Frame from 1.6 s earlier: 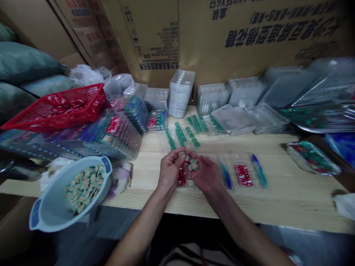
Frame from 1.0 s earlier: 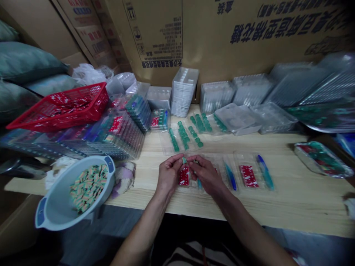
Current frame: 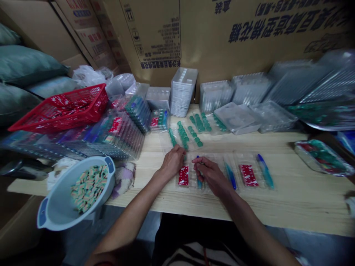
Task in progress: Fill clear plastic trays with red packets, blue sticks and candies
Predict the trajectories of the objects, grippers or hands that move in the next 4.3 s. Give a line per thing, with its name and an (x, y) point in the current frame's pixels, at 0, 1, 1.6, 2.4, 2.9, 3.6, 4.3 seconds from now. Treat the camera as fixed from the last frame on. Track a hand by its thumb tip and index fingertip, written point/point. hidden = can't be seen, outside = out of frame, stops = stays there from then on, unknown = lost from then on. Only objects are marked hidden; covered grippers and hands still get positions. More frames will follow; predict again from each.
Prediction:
left hand: (181, 156)/(186, 158) (197, 159)/(196, 155) (193, 159)/(191, 155) (181, 156)/(185, 159) (185, 161)/(192, 159) (204, 156)/(209, 153) (207, 165)/(211, 162)
right hand: (196, 165)/(194, 162) (194, 162)/(196, 162) (196, 164)/(189, 163) (205, 162)/(201, 158) (221, 154)/(208, 152) (216, 157)/(205, 151) (212, 152)/(202, 151)

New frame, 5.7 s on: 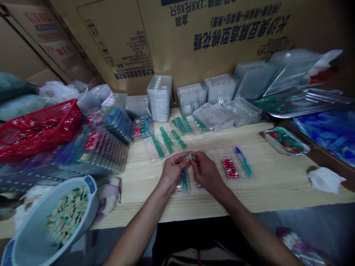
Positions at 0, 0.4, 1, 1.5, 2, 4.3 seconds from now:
left hand: (193, 159)/(190, 153) (191, 157)/(187, 154) (193, 162)/(190, 156) (197, 161)/(194, 155) (191, 155)/(193, 152) (90, 190)/(92, 184)
right hand: (194, 162)/(190, 157) (197, 165)/(189, 159) (194, 161)/(194, 162) (197, 160)/(195, 160) (205, 181)/(196, 178) (182, 179)/(181, 173)

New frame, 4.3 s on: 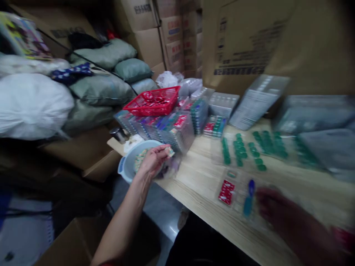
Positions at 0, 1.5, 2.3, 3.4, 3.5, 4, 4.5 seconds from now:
green and cream tile candy: (170, 151) (280, 186) (278, 181) (345, 193) (344, 194) (341, 195) (338, 197)
left hand: (172, 151)/(172, 148) (288, 185)/(285, 179) (287, 184)/(279, 174) outside (352, 202)/outside (340, 198)/(347, 205) (341, 193)/(338, 199)
right hand: (258, 197)/(253, 188) (295, 190)/(290, 193) (311, 199)/(300, 192) (316, 237)/(300, 215) (316, 238)/(299, 216) (317, 246)/(295, 220) (313, 243)/(293, 221)

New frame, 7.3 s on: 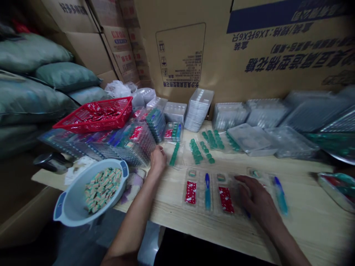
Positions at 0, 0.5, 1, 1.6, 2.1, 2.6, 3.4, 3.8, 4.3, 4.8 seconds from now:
clear lid with green squares: (174, 154) (172, 157) (188, 150) (200, 189) (202, 188) (197, 187) (194, 184) stops
clear lid with green squares: hidden (171, 160) (171, 159) (171, 157) (171, 157) (171, 157) (188, 160) (199, 163) (239, 195) (227, 195)
left hand: (162, 153)/(163, 149) (160, 153)/(160, 151) (177, 150)/(175, 147) (184, 185)/(195, 183) (187, 186)/(199, 179) (194, 202)/(199, 185) unknown
right hand: (241, 186)/(234, 178) (218, 180)/(210, 175) (217, 170)/(210, 167) (213, 182)/(206, 176) (214, 179)/(206, 171) (200, 194)/(195, 178) (193, 192)/(192, 176) (233, 171)/(216, 167) (255, 198)/(244, 192) (238, 200)/(231, 194)

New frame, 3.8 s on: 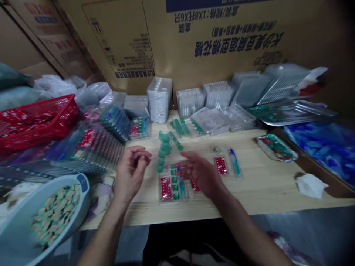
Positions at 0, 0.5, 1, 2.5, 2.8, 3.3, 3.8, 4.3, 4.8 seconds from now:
clear lid with green squares: (161, 156) (203, 174) (195, 177) (192, 177) stops
clear lid with green squares: (165, 142) (165, 142) (165, 142) (162, 141) (157, 142) (223, 146) (232, 155) (230, 157) (231, 159)
left hand: (146, 157)/(144, 151) (185, 175)/(196, 174) (197, 194)/(200, 180) (150, 140)/(146, 139) (143, 142)/(142, 142) (203, 133)/(205, 131) (215, 145)/(220, 140) (218, 148)/(220, 144) (230, 166)/(224, 150)
right hand: (193, 156)/(180, 155) (215, 173)/(208, 170) (204, 178)/(199, 174) (188, 169)/(182, 167) (187, 167)/(181, 166) (238, 149)/(228, 142) (245, 154)/(240, 149) (244, 158)/(238, 148) (243, 161)/(241, 152)

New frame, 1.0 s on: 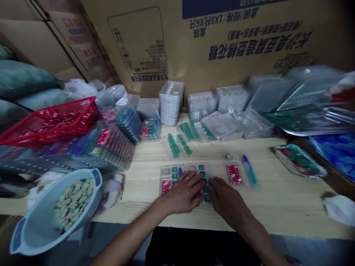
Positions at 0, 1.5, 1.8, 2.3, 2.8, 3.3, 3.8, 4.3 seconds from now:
clear tray with red packet and blue stick: (240, 170) (240, 170) (240, 170) (240, 170) (240, 170) (239, 168) (241, 170) (197, 182)
clear lid with green squares: (173, 145) (170, 143) (165, 144) (235, 155) (245, 165) (242, 166) (243, 169) (200, 182)
green and cream tile candy: (229, 157) (229, 157) (229, 157) (229, 156) (230, 155) (231, 155) (231, 157) (188, 169)
left hand: (203, 202)/(207, 187) (159, 142)/(155, 140) (152, 143)/(151, 143) (213, 139)/(215, 137) (226, 152)/(231, 147) (228, 156)/(231, 151) (241, 175)/(235, 158) (193, 195)/(188, 174)
right hand: (212, 186)/(207, 181) (195, 175)/(189, 172) (194, 172)/(188, 170) (252, 159)/(241, 150) (259, 165)/(254, 158) (258, 168)/(251, 157) (256, 171)/(254, 162) (214, 184)/(209, 172)

